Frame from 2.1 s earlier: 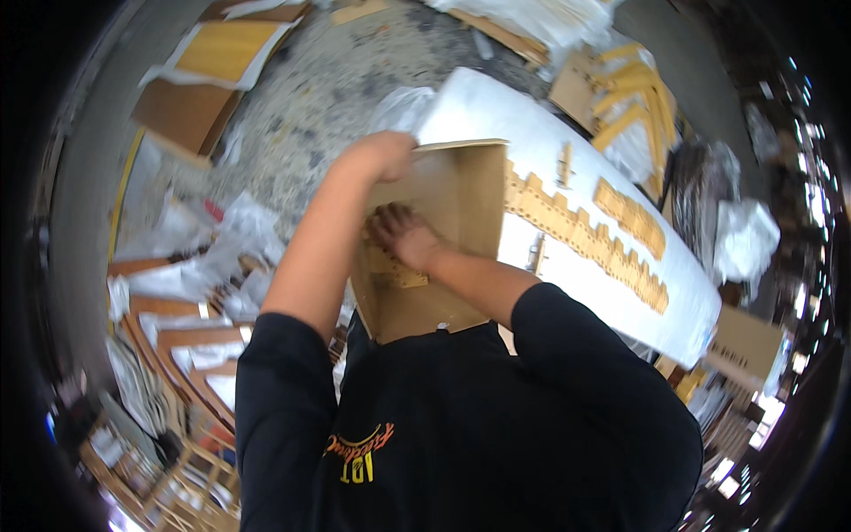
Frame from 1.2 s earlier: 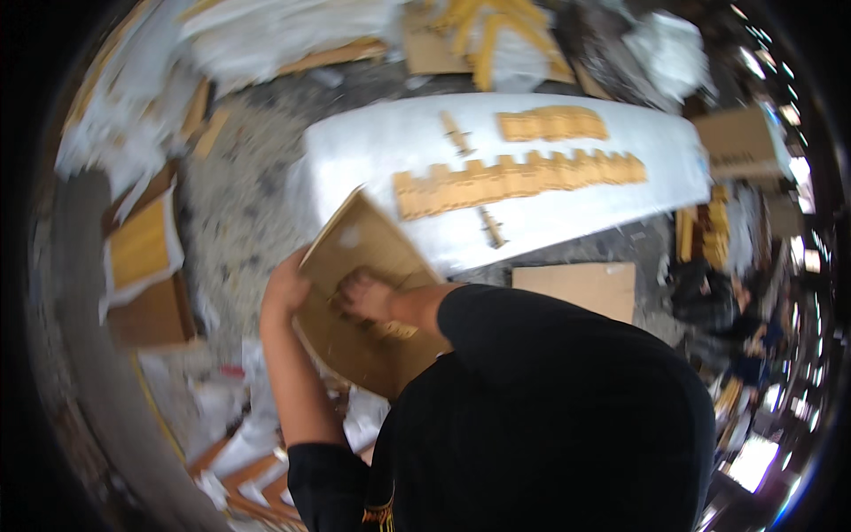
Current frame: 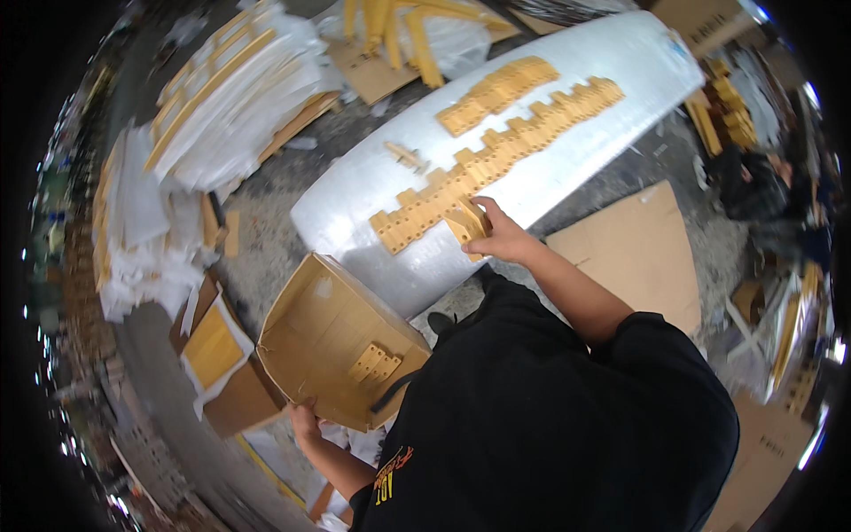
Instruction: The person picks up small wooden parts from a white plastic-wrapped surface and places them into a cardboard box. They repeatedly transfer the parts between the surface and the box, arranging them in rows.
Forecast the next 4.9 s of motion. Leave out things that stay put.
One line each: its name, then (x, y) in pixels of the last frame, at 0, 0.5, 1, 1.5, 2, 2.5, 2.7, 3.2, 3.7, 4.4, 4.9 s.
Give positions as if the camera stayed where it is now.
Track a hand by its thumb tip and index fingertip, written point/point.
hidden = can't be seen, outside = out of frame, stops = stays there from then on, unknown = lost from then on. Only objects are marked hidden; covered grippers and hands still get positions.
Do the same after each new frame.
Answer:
open cardboard box: (339, 346) (338, 399) (320, 388) (326, 382) (338, 399) (346, 403) (344, 403) (334, 389) (338, 380) (353, 404) (349, 394)
small drilled wooden blocks: (464, 231) (440, 264) (443, 264) (442, 268) (363, 247) (369, 246) (370, 241) (376, 247) stops
small drilled wooden blocks: (473, 218) (444, 245) (451, 241) (451, 241) (451, 241) (450, 242) (449, 242) (448, 243) (440, 257) (354, 249) (354, 246)
left hand: (311, 391)/(306, 381) (341, 444)/(335, 436) (321, 432)/(318, 423) (326, 431)/(323, 422) (349, 443)/(346, 436) (357, 449)/(352, 443) (353, 448)/(349, 441) (341, 431)/(338, 424) (338, 431)/(334, 424) (365, 446)/(362, 441) (358, 442)/(355, 438)
right hand: (462, 253)/(467, 203) (456, 273)/(442, 235) (456, 272)/(460, 249) (452, 279)/(454, 257) (377, 259)/(381, 237) (369, 255)/(363, 240) (371, 246)/(367, 237) (454, 232)/(461, 216) (450, 270)/(452, 250) (363, 260)/(368, 240) (361, 257)/(358, 253)

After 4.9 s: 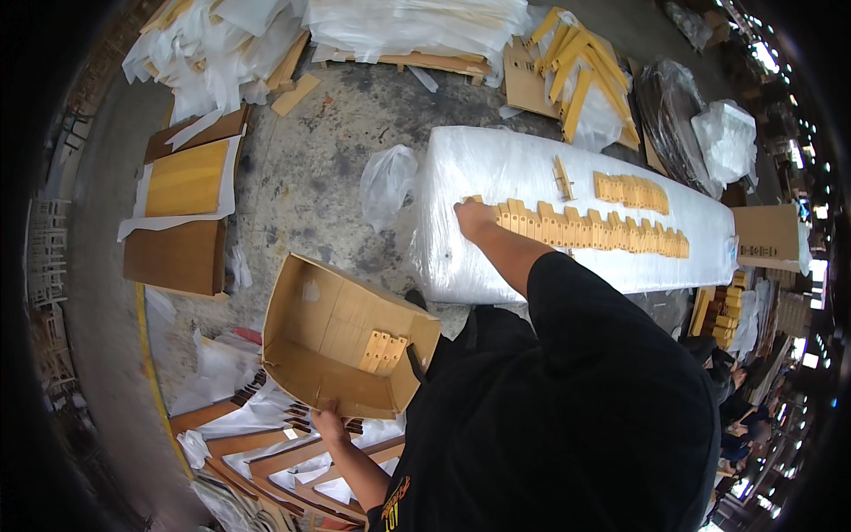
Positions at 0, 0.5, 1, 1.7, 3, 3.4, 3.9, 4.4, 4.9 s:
open cardboard box: (348, 336) (344, 331) (338, 325) (403, 252) (463, 236) (456, 233) (305, 262) (445, 70) (498, 114)
small drilled wooden blocks: (472, 206) (478, 205) (481, 207) (488, 220) stops
bunch of drilled wooden blocks: (384, 352) (384, 352) (384, 352) (384, 352) (453, 279) (460, 281) (555, 253) (637, 304) (659, 305)
left hand: (331, 395)/(323, 387) (331, 381)/(319, 372) (326, 380)/(315, 367) (341, 311)/(334, 289) (416, 279)/(418, 252) (400, 293)/(396, 267) (298, 346)/(290, 322) (431, 146)/(419, 126) (480, 180)/(459, 156)
right hand: (465, 219)/(461, 213) (467, 217)/(462, 214) (470, 219)/(465, 214) (545, 252)/(540, 251) (451, 306)/(438, 273) (456, 310)/(441, 271) (578, 297)/(602, 212) (637, 302)/(657, 289) (661, 302)/(673, 293)

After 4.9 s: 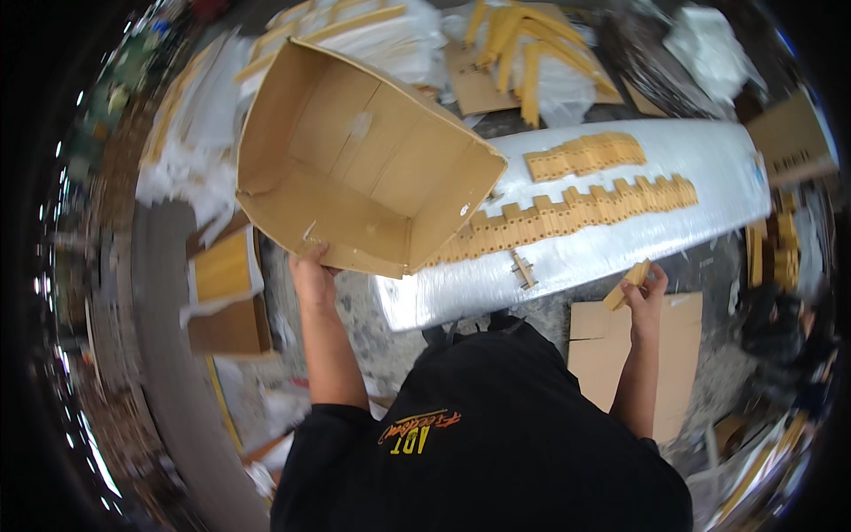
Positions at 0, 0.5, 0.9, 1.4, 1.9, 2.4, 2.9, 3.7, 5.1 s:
open cardboard box: (362, 162) (326, 362) (393, 384) (403, 357) stops
bunch of drilled wooden blocks: (628, 285) (606, 237) (532, 252) (454, 297) (486, 287) (478, 271) (443, 246) (484, 257) (510, 265)
left hand: (323, 239)/(317, 223) (352, 380)/(353, 369) (406, 389)/(429, 382) (486, 305)/(472, 274) (496, 289)/(493, 274) (484, 274)/(478, 265) (471, 258)/(470, 250) (406, 254)/(401, 257) (401, 254)/(396, 252)
right hand: (625, 281)/(650, 263) (612, 219)/(630, 187) (554, 232)/(566, 184) (458, 301)/(485, 253) (488, 280)/(499, 254) (495, 259)/(490, 241) (472, 268)/(483, 245) (504, 276)/(513, 257) (524, 285)/(535, 266)

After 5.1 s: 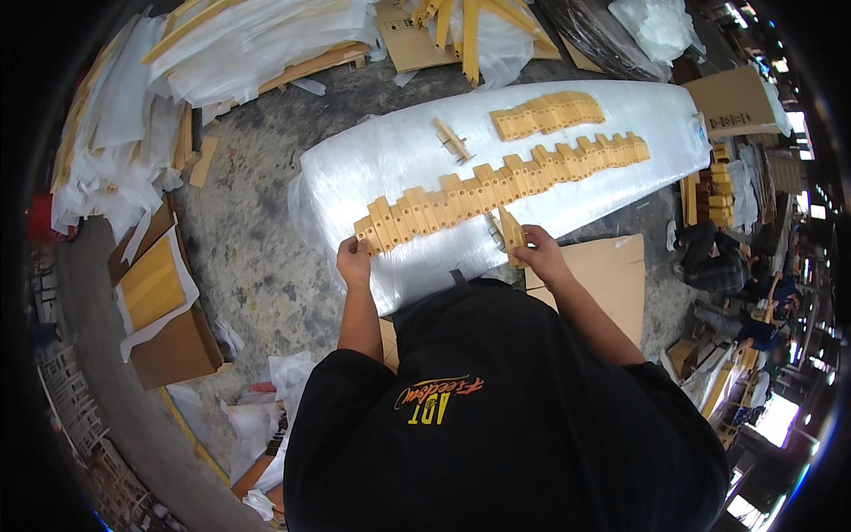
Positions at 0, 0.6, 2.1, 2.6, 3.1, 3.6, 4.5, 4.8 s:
bunch of drilled wooden blocks: (512, 235) (385, 220) (347, 241) (345, 244) (343, 237) stops
wooden piece with screws: (497, 233) (497, 233) (494, 225) (495, 245) (409, 156) stops
left hand: (363, 234)/(356, 233) (407, 225)/(403, 218) (349, 237)/(334, 236) (355, 241)/(337, 239) (354, 245)/(341, 244) (360, 242)/(347, 244) (335, 250)/(333, 260) (344, 279)/(339, 285)
right hand: (512, 250)/(517, 229) (405, 246)/(399, 204) (498, 238)/(506, 228) (498, 257)/(502, 247) (423, 166)/(418, 154) (438, 162)/(438, 156) (555, 262)/(531, 256) outside

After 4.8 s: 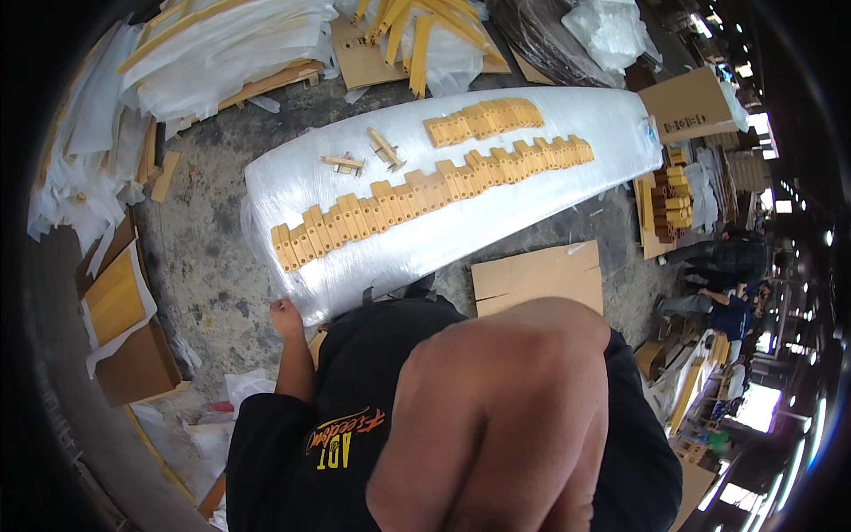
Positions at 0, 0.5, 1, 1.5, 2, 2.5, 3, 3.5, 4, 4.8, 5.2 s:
left hand: (281, 286)/(278, 293) (280, 278)/(277, 282) (285, 261)/(281, 267) (286, 253)/(282, 262) (287, 244)/(278, 256) (292, 226)/(288, 245) (293, 225)/(287, 247) (299, 225)/(291, 241) (363, 237)/(348, 249) (493, 227)/(488, 236) (540, 202)/(533, 207)
right hand: outside outside (474, 287)/(476, 303) (492, 295)/(489, 305) (506, 288)/(504, 297) (504, 297)/(501, 305) (496, 303)/(494, 311) (494, 301)/(490, 308) (548, 259)/(544, 267) (591, 224)/(592, 221) (585, 153)/(579, 144)

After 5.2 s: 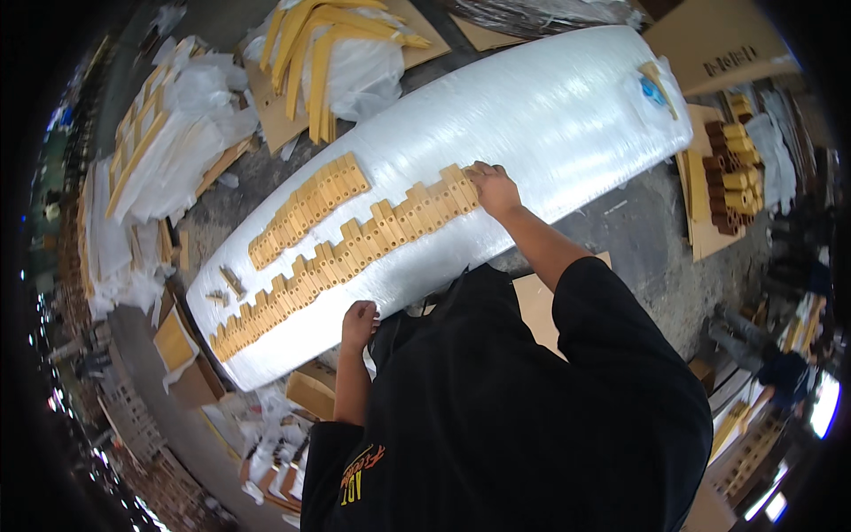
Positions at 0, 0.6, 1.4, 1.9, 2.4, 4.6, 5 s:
short drilled wooden blocks: (475, 181) (488, 203) (500, 213) (492, 213) stops
long drilled wooden blocks: (459, 188) (459, 188) (459, 188) (458, 185) (469, 178) (478, 178) (478, 178)
short drilled wooden blocks: (444, 199) (444, 199) (444, 199) (444, 199) (444, 199) (446, 209) (465, 226)
left hand: (374, 300)/(376, 302) (407, 300)/(407, 302) (425, 285)/(422, 288) (421, 292)/(419, 295) (418, 295)/(417, 298) (384, 343)/(385, 344) (415, 288)/(414, 293)
right hand: (478, 183)/(466, 170) (493, 210)/(478, 199) (495, 217)/(486, 204) (451, 188)/(456, 166) (458, 179)/(466, 152) (451, 208)/(437, 201) (471, 229)/(459, 219)

